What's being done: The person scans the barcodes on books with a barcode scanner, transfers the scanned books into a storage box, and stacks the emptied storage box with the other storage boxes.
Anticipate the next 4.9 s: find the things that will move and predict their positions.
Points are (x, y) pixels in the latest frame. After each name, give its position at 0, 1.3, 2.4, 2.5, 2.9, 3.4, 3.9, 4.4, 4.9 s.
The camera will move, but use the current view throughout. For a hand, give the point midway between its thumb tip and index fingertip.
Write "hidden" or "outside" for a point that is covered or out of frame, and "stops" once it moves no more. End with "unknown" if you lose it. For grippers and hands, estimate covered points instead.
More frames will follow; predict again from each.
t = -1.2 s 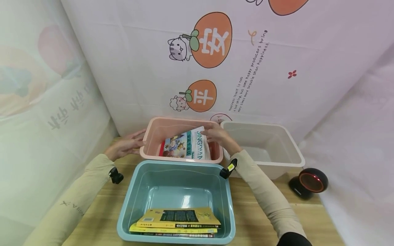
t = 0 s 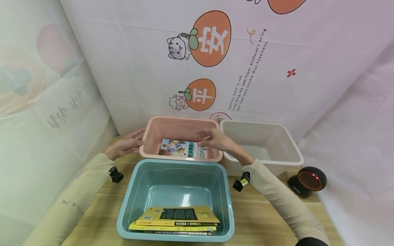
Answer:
yellow and black cartoon book: (178, 217) (178, 217) (177, 216) (177, 216) (177, 217) (175, 203) (172, 202) (169, 199) (171, 197)
right hand: (200, 139) (192, 210) (208, 223) (210, 223) (208, 224) (206, 200) (203, 191) (197, 183) (204, 183)

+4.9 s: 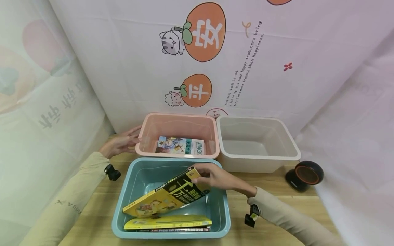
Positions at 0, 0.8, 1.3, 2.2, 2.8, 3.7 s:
yellow and black cartoon book: (167, 195) (187, 181) (205, 172) (246, 151) (271, 155) (294, 179)
right hand: (200, 180) (206, 156) (226, 145) (272, 127) (294, 133) (302, 150)

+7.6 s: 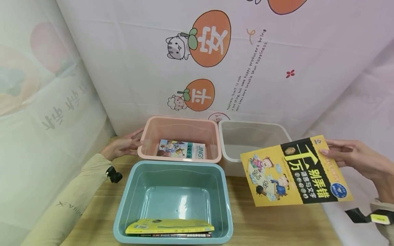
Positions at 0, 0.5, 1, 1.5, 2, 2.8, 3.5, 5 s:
yellow and black cartoon book: (296, 172) (280, 158) (250, 146) (226, 136) (212, 136) (188, 140) (183, 150) (183, 150)
right hand: (324, 148) (313, 138) unknown

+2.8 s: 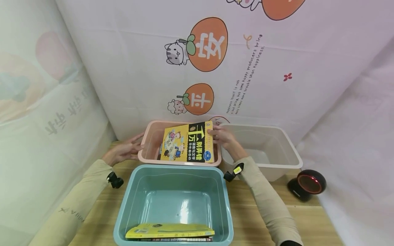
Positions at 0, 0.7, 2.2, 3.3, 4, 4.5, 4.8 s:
yellow and black cartoon book: (188, 143) (182, 153) stops
yellow book with blue title label: (171, 231) (171, 231) (171, 231) (171, 231) (169, 225) (168, 223) (167, 221)
right hand: (211, 127) (206, 133) (193, 175) (200, 228) (203, 223) (202, 221) (200, 210)

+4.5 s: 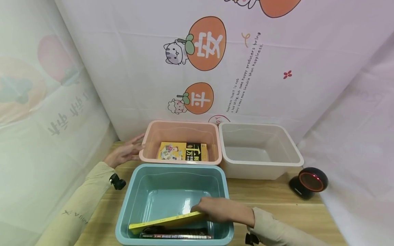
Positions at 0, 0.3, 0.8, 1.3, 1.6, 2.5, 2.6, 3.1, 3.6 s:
yellow book with blue title label: (169, 221) (168, 219) (178, 207) (186, 196) (187, 196) (223, 167) (231, 164) (252, 156) (269, 158)
right hand: (202, 219) (200, 209) (200, 194) (203, 178) (204, 176) (243, 148) (250, 144) (275, 137) (291, 139)

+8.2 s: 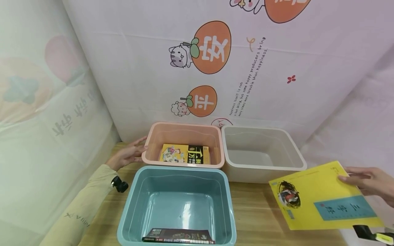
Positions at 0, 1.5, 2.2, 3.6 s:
yellow book with blue title label: (324, 198) hidden (228, 145) (197, 149)

